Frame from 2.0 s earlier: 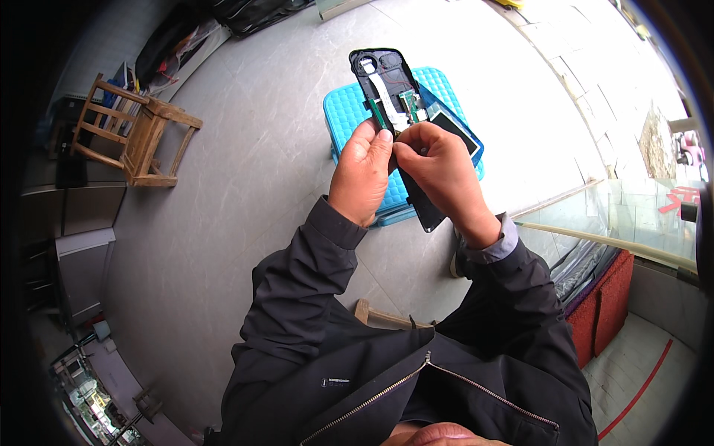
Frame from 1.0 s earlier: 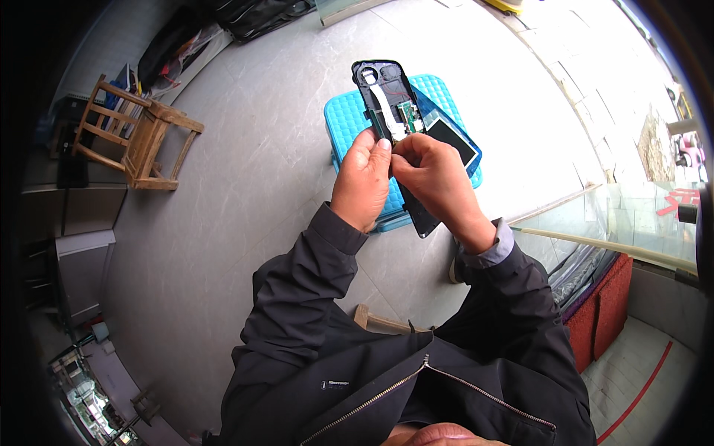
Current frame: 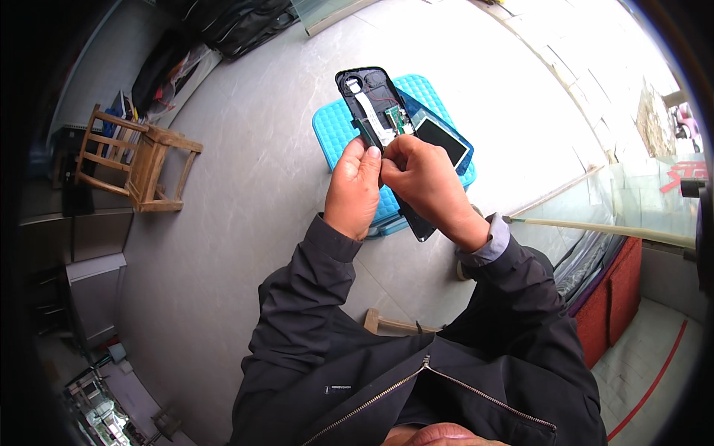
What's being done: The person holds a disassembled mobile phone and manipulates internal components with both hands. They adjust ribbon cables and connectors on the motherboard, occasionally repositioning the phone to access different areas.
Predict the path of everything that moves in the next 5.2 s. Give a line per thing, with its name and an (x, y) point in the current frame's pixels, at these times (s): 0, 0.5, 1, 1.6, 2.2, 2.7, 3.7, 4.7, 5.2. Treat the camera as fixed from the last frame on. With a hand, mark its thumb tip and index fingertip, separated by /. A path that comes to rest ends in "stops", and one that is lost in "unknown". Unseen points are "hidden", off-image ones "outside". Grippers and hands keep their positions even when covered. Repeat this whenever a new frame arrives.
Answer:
black device housing with electronics: (389, 143) (383, 156) (383, 158) (375, 172) (372, 178) stops
narrow green circuit board strip: (367, 133) (381, 129) (389, 130) (395, 133) (378, 149) (376, 148) (373, 156) (368, 162) (367, 156)
left hand: (375, 148)/(388, 133) (368, 144)/(383, 132) (360, 142)/(376, 131) (346, 155)/(362, 148) (348, 163)/(361, 156) (352, 161)/(362, 158) (339, 170)/(326, 161) (349, 172)/(351, 154) (344, 163)/(348, 147)
right hand: (384, 162)/(392, 162) (392, 159)/(397, 162) (408, 147)/(410, 146) (420, 138)/(415, 136) (399, 148)/(398, 148) (398, 142)/(398, 144) (395, 150)/(395, 155) stops

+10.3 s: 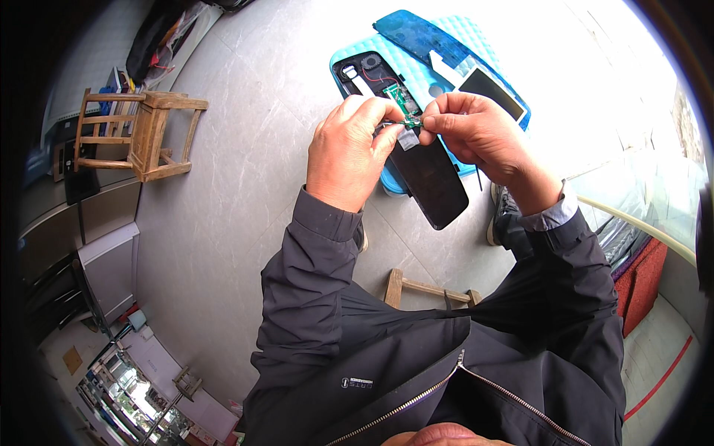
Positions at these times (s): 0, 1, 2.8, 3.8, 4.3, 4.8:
left hand: (396, 130)/(394, 117) (400, 133)/(398, 122) (400, 134)/(401, 120) (401, 133)/(403, 121) (405, 135)/(401, 119) (369, 133)/(356, 106)

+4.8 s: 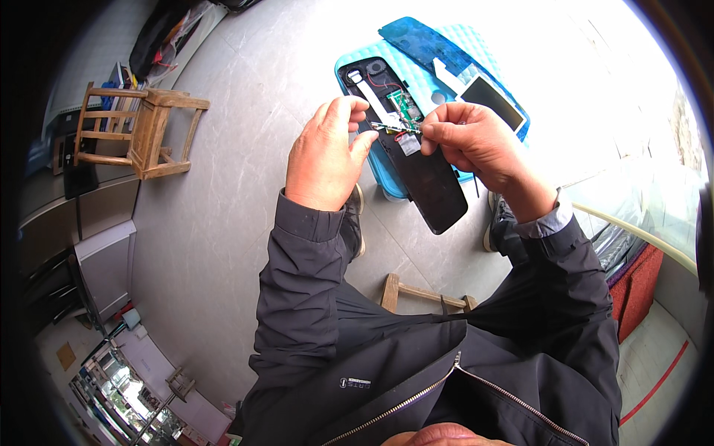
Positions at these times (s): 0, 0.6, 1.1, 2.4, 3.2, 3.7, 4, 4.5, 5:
left hand: (372, 138)/(360, 111) (377, 129)/(371, 115) (379, 127)/(373, 114) (378, 124)/(373, 114) (377, 126)/(371, 116) (377, 130)/(369, 120) stops

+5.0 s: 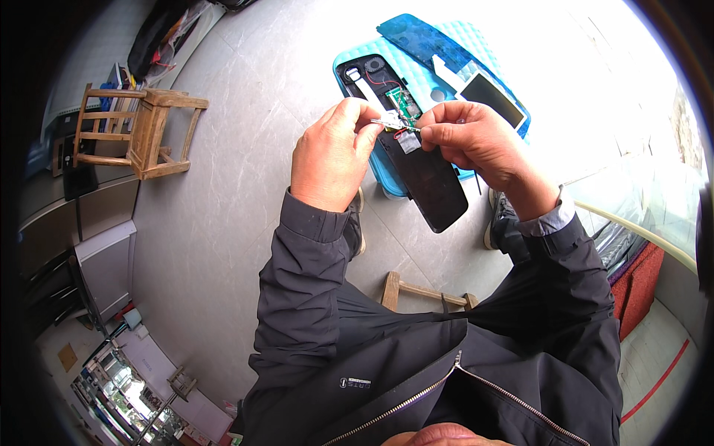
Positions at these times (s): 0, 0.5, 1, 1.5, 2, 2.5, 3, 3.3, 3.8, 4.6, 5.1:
left hand: (373, 128)/(368, 120) (379, 126)/(371, 116) (377, 126)/(371, 110) (376, 125)/(372, 110) (375, 125)/(371, 110) (374, 125)/(372, 107) stops

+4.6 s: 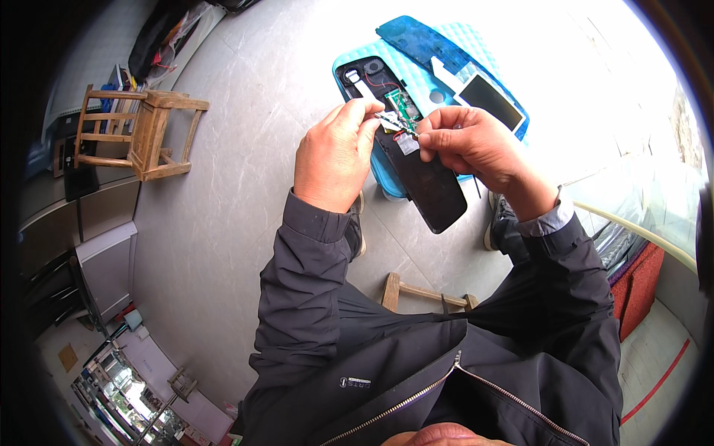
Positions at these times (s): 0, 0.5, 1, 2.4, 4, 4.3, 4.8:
narrow green circuit board strip: (397, 125) (397, 125) (399, 123) (400, 124) (405, 118) stops
right hand: (421, 134)/(424, 140) (422, 132)/(424, 139) (425, 120)/(420, 128) (425, 127)/(424, 135) (432, 121)/(428, 125) (435, 119)/(430, 123) (435, 126)/(432, 121)

